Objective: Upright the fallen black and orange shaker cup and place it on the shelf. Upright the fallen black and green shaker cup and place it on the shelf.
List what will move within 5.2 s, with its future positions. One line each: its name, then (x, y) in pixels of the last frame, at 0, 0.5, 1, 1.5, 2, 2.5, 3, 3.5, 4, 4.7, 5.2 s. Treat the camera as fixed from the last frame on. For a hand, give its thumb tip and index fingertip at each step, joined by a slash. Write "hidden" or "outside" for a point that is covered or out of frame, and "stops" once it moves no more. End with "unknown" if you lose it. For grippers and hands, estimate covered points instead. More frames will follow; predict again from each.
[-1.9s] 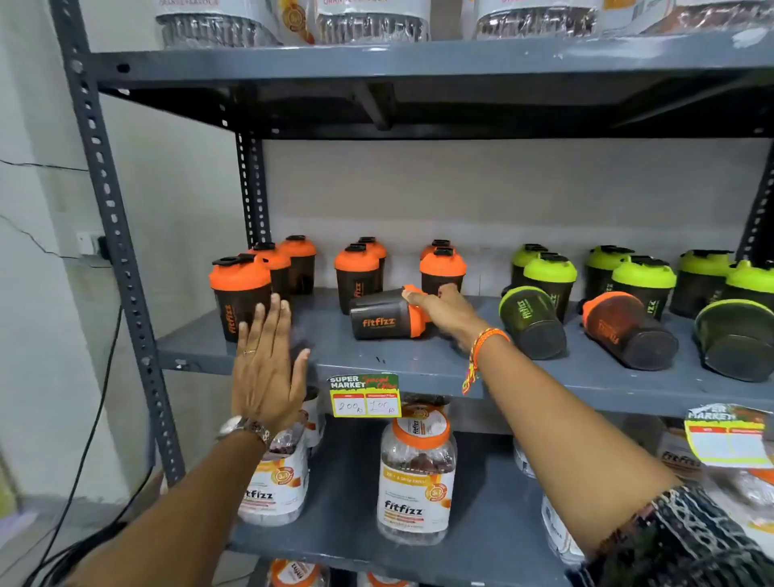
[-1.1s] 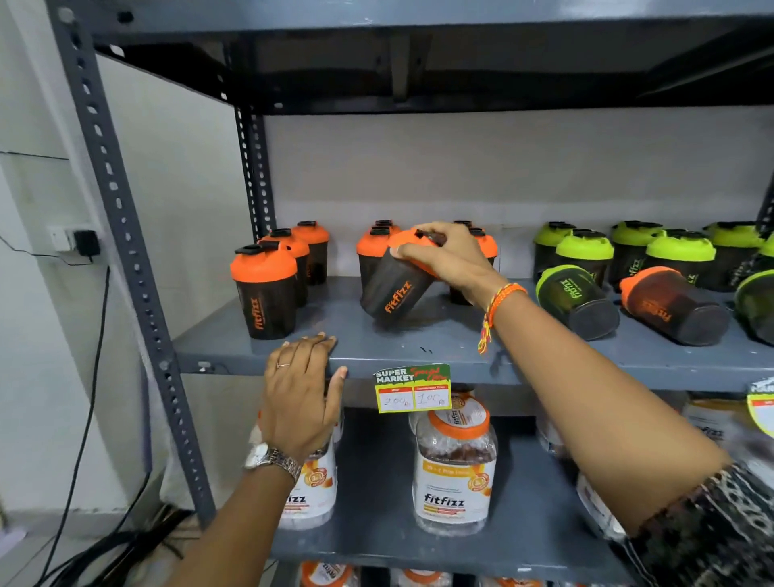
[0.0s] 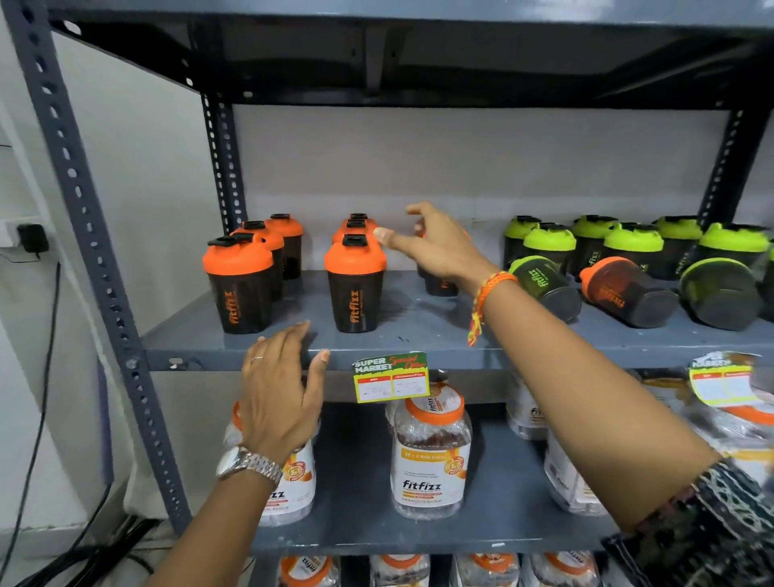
black shaker cup with green lid: (545, 288) (545, 288) (549, 288) (569, 273) (576, 279) stops
black shaker cup with orange lid: (628, 292) (628, 292) (628, 292) (628, 292) (628, 292) (629, 285) (627, 291) (670, 267) (567, 218) (456, 279) (461, 280)
left hand: (319, 351)/(308, 330) (497, 351)/(474, 317) (510, 374)/(482, 339) (507, 373)/(483, 340) (506, 371)/(483, 340) (506, 370)/(481, 341) (504, 371)/(481, 341) (508, 375)/(484, 342) (496, 381)/(478, 341) (482, 390)/(486, 341) (487, 387)/(485, 342)
right hand: (378, 233)/(407, 214) (543, 256)/(567, 275) (552, 271)/(555, 288) (574, 293)/(568, 275) (582, 305)/(578, 280) (634, 299)/(625, 278) (625, 287)/(656, 287) (689, 269)/(673, 277) (563, 268)/(565, 226) (465, 321)/(458, 275) (512, 335)/(494, 285)

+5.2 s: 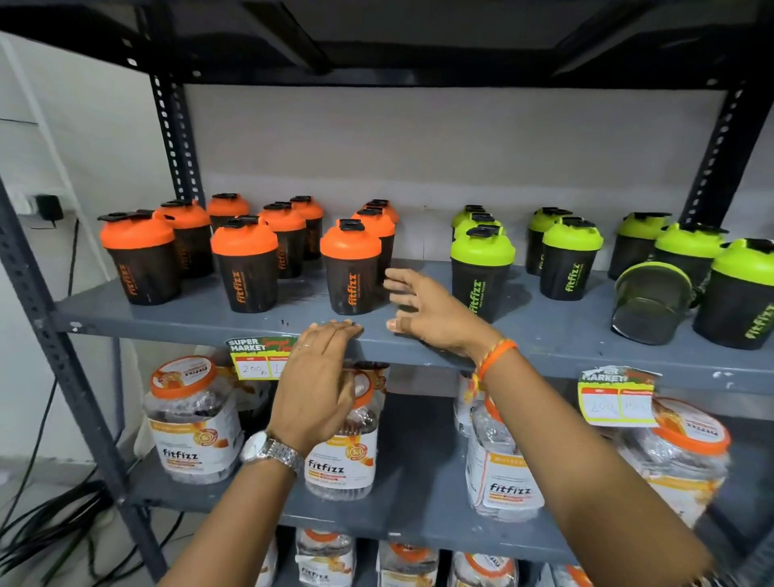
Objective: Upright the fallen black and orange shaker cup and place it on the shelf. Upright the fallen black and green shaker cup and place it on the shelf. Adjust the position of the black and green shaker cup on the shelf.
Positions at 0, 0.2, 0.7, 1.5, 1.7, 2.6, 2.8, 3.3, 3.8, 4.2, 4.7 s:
black shaker cup with green lid: (480, 274) (480, 274) (480, 274) (480, 274) (480, 274) (480, 274) (480, 274) (490, 277) (495, 278) stops
black shaker cup with green lid: (651, 303) (651, 303) (649, 290) (632, 304) (621, 309) (583, 280) (579, 280) (597, 284) stops
left hand: (343, 377)/(357, 332) (389, 377)/(396, 337) (423, 390)/(438, 338) (425, 386)/(435, 337) (426, 385)/(435, 337) (437, 357)/(442, 335) (442, 311)/(429, 281) (479, 323)/(473, 284) stops
right hand: (390, 328)/(388, 275) (465, 325)/(463, 291) (620, 284)/(709, 292) (627, 290)/(696, 288) (647, 293)/(648, 317) (596, 328)/(590, 289) (596, 330)/(589, 290) (610, 320)/(605, 288) (613, 321)/(603, 294) stops

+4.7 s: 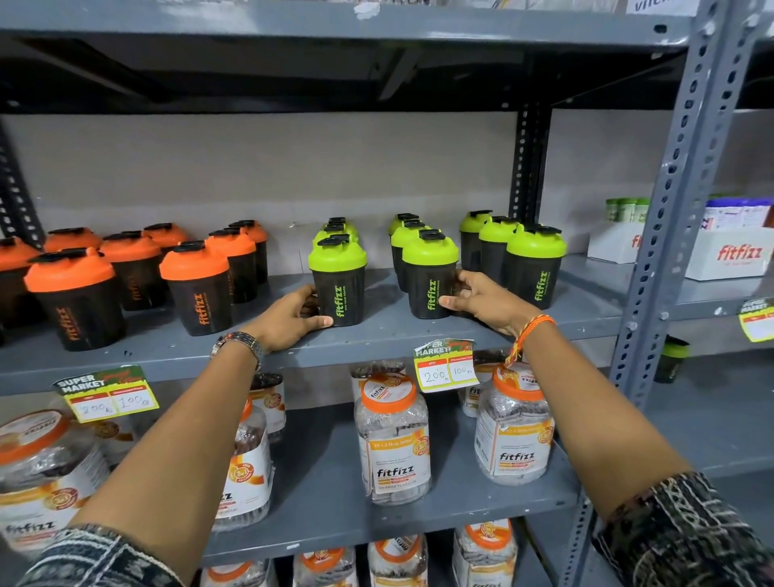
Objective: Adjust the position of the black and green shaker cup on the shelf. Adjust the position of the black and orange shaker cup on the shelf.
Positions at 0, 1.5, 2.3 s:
black shaker cup with green lid: (431, 275) (392, 275) (392, 275)
left hand: (330, 324)/(331, 291) (65, 353)/(51, 300) (76, 343)/(80, 299)
right hand: (441, 305)/(435, 282) (198, 342)/(218, 288) (194, 338)/(223, 298)

